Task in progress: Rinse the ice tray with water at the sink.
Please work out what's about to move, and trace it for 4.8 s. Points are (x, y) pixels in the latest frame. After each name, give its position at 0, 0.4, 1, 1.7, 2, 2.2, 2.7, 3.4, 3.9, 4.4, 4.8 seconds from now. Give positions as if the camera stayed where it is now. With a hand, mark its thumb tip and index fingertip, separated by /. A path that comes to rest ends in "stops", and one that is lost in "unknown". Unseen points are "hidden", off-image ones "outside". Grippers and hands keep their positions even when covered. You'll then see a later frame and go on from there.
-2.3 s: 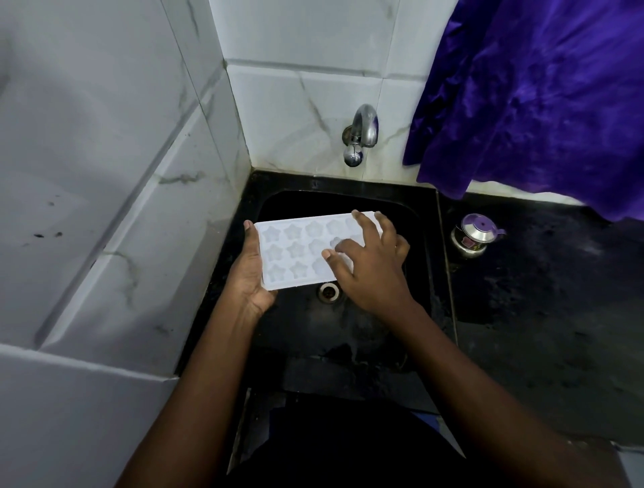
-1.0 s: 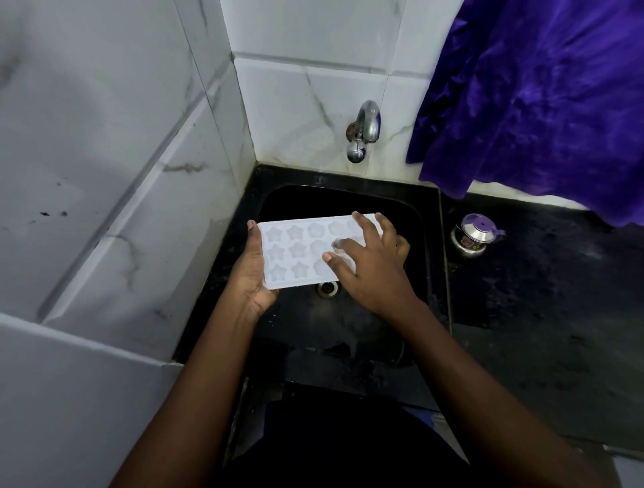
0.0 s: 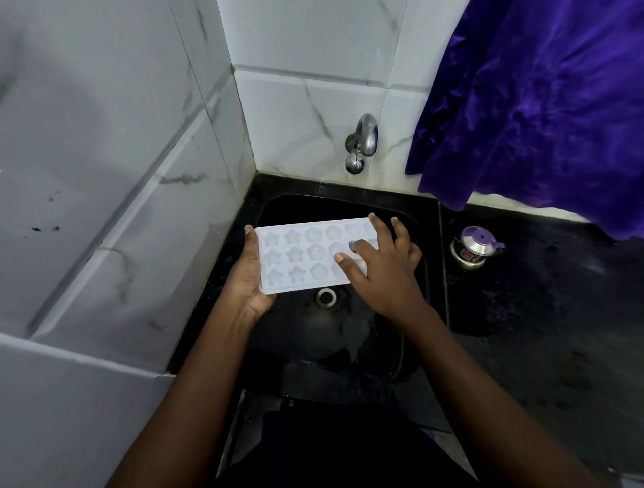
right hand: (342, 256)/(348, 249) (346, 250)/(352, 261) (348, 254)/(349, 257) (367, 256)/(371, 253) (374, 253)/(376, 248) (368, 253)/(373, 252) (371, 270)/(374, 268) (364, 268)/(366, 266) (343, 278)/(349, 275) (344, 275)/(348, 269) (344, 275)/(351, 274)

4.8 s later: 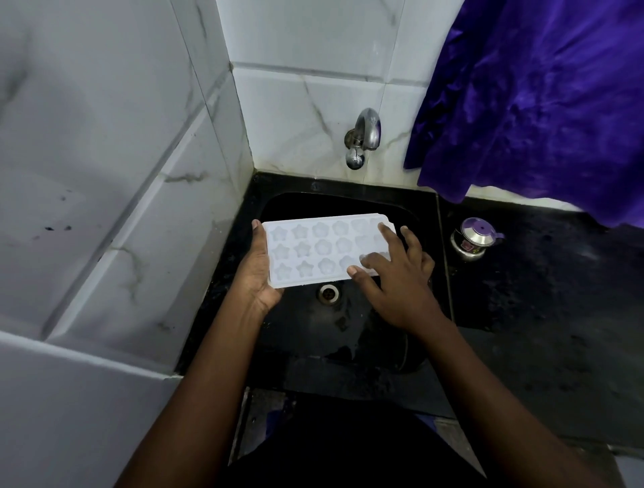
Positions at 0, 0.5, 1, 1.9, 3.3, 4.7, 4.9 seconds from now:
white ice tray: (331, 250) (333, 248) (332, 247) (335, 245) (343, 244) (343, 245) (333, 245)
left hand: (255, 220)/(297, 229) (258, 220)/(301, 229) (257, 220)/(300, 230) (261, 218)/(304, 228) (273, 210)/(307, 228) (271, 212)/(309, 226) (264, 211)/(301, 222)
right hand: (354, 268)/(359, 267) (342, 273)/(342, 267) (341, 277)/(343, 264) (322, 276)/(326, 265) (319, 292)/(293, 266) (324, 284)/(298, 264) (377, 222)/(386, 205)

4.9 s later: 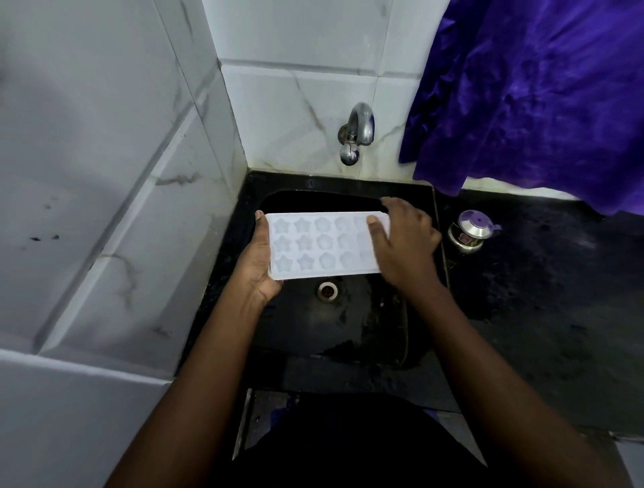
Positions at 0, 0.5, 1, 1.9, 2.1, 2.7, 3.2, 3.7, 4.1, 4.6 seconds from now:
white ice tray: (330, 244) (339, 226) (352, 196) (337, 229) (327, 227) (324, 216) (322, 215) (359, 212) (389, 204) (343, 190)
left hand: (258, 211)/(297, 221) (274, 212)/(292, 214) (286, 188)/(291, 179) (283, 211)/(287, 213) (276, 211)/(287, 216) (268, 201)/(284, 207) (268, 203)/(284, 204) (308, 198)/(321, 202) (340, 193)/(350, 199) (291, 177)/(315, 182)
right hand: (374, 219)/(382, 201) (401, 219)/(395, 216) (415, 199)/(416, 191) (390, 214)/(388, 224) (373, 172)/(371, 180) (351, 154)/(348, 158) (365, 169)/(361, 184) (399, 192)/(392, 198) (428, 181)/(424, 183) (383, 165)/(379, 168)

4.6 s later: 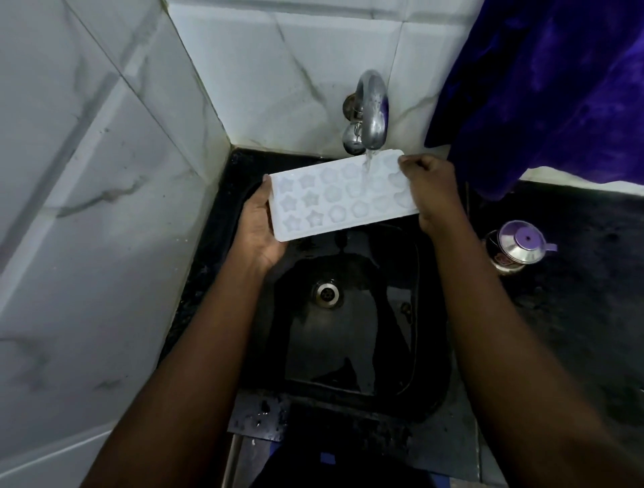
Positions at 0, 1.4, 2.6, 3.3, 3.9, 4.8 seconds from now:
white ice tray: (343, 194) (357, 216) (344, 225) (331, 228) (359, 208) (344, 218)
left hand: (273, 177)/(306, 182) (290, 199)/(335, 208) (269, 208)/(316, 212) (272, 199)/(307, 212) (384, 192)/(373, 187) (302, 195)/(319, 214)
right hand: (401, 160)/(396, 165) (300, 261)/(316, 217) (315, 251)/(332, 200) (321, 252)/(338, 211) (394, 189)/(374, 194) (306, 236)/(324, 206)

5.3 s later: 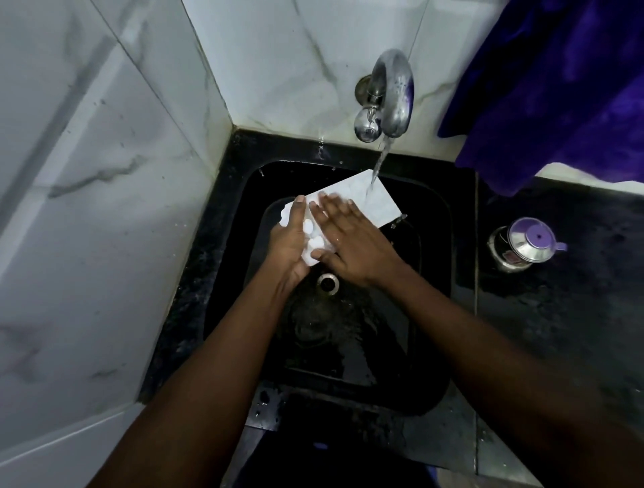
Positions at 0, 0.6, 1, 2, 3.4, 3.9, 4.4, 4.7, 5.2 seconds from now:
white ice tray: (340, 213) (345, 206) (373, 230) (350, 211) (348, 216) (334, 221) (335, 229) (342, 229) (351, 211)
left hand: (306, 195)/(314, 212) (356, 203)/(349, 201) (345, 165)/(324, 170) (281, 196)/(330, 217) (278, 198)/(323, 216) (257, 205)/(306, 213) (255, 216)/(305, 226) (260, 206)/(302, 217) (272, 217)/(274, 206)
right hand: (311, 250)/(316, 205) (357, 192)/(327, 206) (413, 211)/(369, 210) (304, 261)/(310, 221) (298, 267)/(300, 216) (383, 123)/(380, 135) (390, 142)/(382, 165) (400, 200)/(394, 215) (432, 213)/(430, 204)

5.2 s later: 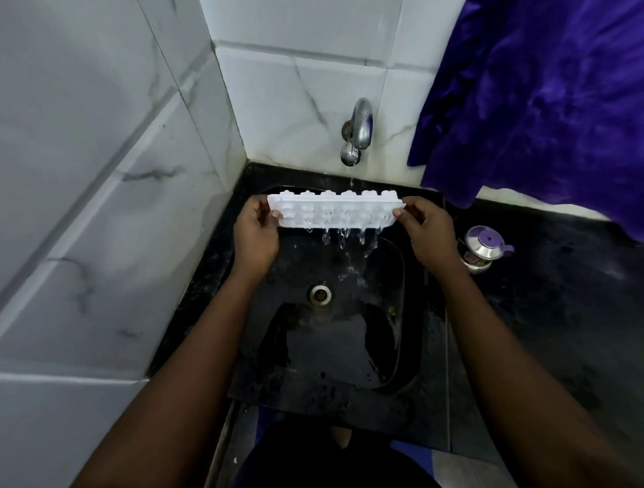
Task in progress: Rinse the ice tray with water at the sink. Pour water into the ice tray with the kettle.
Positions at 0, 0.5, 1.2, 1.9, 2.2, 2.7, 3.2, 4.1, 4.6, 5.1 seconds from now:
white ice tray: (335, 209) (341, 212) (332, 228) (324, 249) (312, 250) (390, 265) (416, 291) (402, 296) (403, 301) (401, 303)
small steel kettle with purple lid: (481, 248) (481, 248) (481, 248) (481, 248) (481, 248) (481, 248) (487, 248) (514, 245) (520, 250) (538, 245)
left hand: (274, 213)/(276, 204) (248, 240)/(265, 216) (257, 246)/(268, 232) (270, 220)/(291, 230) (253, 221)/(281, 229) (338, 232)/(359, 241) (366, 261)/(383, 267) (331, 270)/(358, 267) (328, 274)/(363, 272) (330, 275)/(358, 271)
right hand: (396, 212)/(395, 206) (425, 229)/(423, 213) (402, 244)/(398, 232) (386, 240)/(382, 233) (410, 230)/(405, 240) (543, 231)/(538, 241) (510, 228)/(507, 253) (517, 208)/(526, 231) (510, 213)/(549, 233) (524, 205)/(568, 226)

